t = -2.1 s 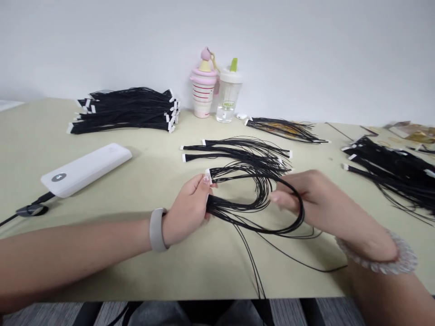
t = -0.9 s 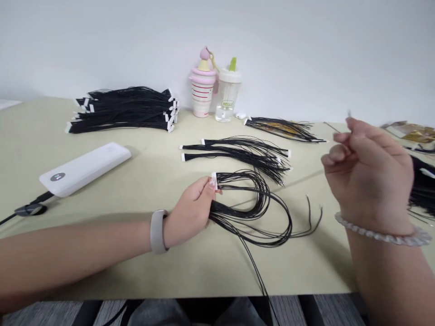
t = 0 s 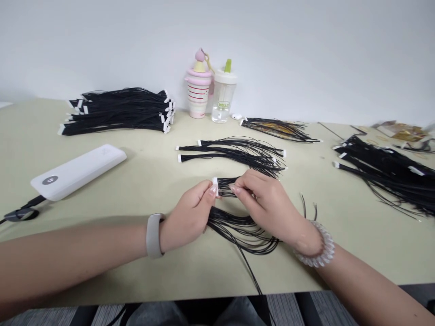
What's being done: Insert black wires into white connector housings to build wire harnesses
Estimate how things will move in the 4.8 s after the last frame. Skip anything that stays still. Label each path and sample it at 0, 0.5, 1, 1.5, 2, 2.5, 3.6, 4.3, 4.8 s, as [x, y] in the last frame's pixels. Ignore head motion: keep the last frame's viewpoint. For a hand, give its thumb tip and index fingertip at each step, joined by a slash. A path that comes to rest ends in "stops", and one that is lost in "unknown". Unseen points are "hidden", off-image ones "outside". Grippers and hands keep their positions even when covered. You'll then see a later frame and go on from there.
black wire harness with white connectors: [243, 222] [245, 225] [248, 221] [252, 201] [251, 198] [250, 197] [249, 208] [247, 220] [245, 222]
left hand: [218, 187]/[210, 207] [221, 190]/[212, 208] [218, 186]/[212, 206] [207, 174]/[208, 194] [210, 178]/[208, 197] [211, 180]/[208, 198] [213, 180]/[214, 197] [216, 184]/[210, 205] [217, 184]/[211, 205]
right hand: [238, 188]/[238, 198] [237, 190]/[239, 200] [240, 192]/[243, 194] [267, 201]/[298, 205] [235, 215]/[252, 228] [227, 215]/[232, 223] [298, 162]/[293, 160] [246, 190]/[244, 194] [243, 192]/[238, 194]

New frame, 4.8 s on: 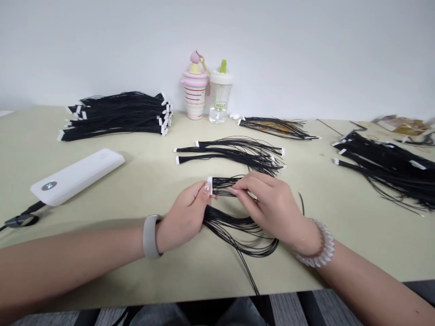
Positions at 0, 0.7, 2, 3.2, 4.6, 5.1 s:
black wire harness with white connectors: [242, 222] [242, 222] [246, 199] [248, 207] [240, 221] [241, 221]
left hand: [213, 184]/[208, 206] [213, 186]/[207, 207] [206, 178]/[207, 197] [208, 180]/[210, 198] [214, 187]/[206, 207] [214, 188]/[208, 207]
right hand: [239, 192]/[235, 194] [240, 195]/[236, 195] [239, 223]/[260, 230] [287, 162]/[283, 162] [241, 186]/[242, 195] [242, 185]/[244, 194]

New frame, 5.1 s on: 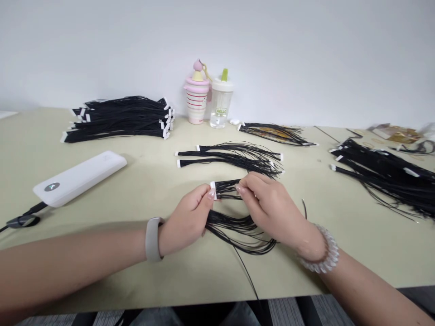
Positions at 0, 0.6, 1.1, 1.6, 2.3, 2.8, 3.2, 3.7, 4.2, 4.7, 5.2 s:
black wire harness with white connectors: [241, 225] [240, 224] [241, 229] [248, 215] [247, 201] [243, 198] [242, 195] [245, 195] [253, 216] [249, 227] [243, 234]
left hand: [215, 191]/[208, 210] [217, 191]/[210, 209] [217, 192]/[210, 210] [210, 184]/[209, 202] [204, 178]/[208, 194] [203, 176]/[206, 191] [202, 175]/[207, 190] [204, 176]/[208, 191] [209, 183]/[209, 202] [214, 191]/[209, 212] [218, 195]/[210, 215]
right hand: [242, 189]/[243, 198] [237, 191]/[241, 200] [235, 196]/[235, 203] [252, 197]/[272, 188] unknown

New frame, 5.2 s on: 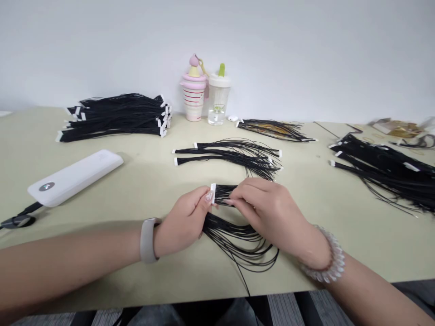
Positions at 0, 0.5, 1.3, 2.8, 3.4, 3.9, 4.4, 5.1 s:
right hand: [234, 199]/[232, 203] [236, 203]/[239, 216] [253, 191]/[252, 197] [234, 196]/[229, 206] [240, 198]/[228, 206] [234, 203]/[235, 200] [233, 207]/[245, 209] [233, 204]/[242, 208]

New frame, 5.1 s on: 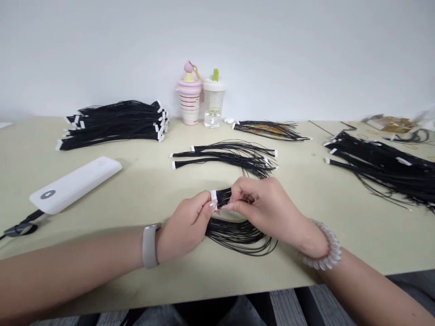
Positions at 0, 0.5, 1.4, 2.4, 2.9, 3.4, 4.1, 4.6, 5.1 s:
black wire harness with white connectors: [239, 232] [237, 232] [237, 231] [262, 227] [199, 247] [130, 137] [120, 106] [118, 111] [127, 101]
left hand: [215, 200]/[208, 216] [215, 201]/[212, 216] [212, 195]/[207, 213] [221, 234]/[214, 219] unknown
right hand: [229, 204]/[238, 207] [232, 201]/[237, 206] [233, 199]/[234, 203] [273, 173]/[264, 157] [321, 217]/[334, 215] [186, 129]/[187, 124] [159, 101]/[162, 95] unknown

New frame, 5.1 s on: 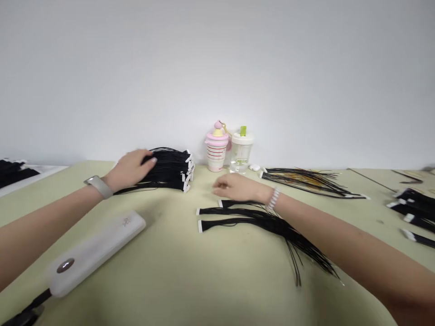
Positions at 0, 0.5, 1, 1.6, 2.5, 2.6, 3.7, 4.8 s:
black wire harness with loose ends: [255, 215] [254, 215] [254, 200] [266, 200] [270, 245] [270, 245] [263, 182] [228, 160]
left hand: [154, 160]/[152, 154] [209, 212]/[202, 210] [222, 189]/[220, 173] [216, 195]/[211, 186] [256, 246]/[256, 229] [257, 245]/[256, 229] [197, 181]/[195, 170] [178, 150]/[178, 154]
right hand: [215, 193]/[214, 192] [255, 220]/[256, 214] [275, 219]/[275, 216] [330, 214]/[332, 210] [279, 238]/[282, 247] [278, 238]/[281, 245] [328, 166]/[332, 176] [330, 165]/[331, 175]

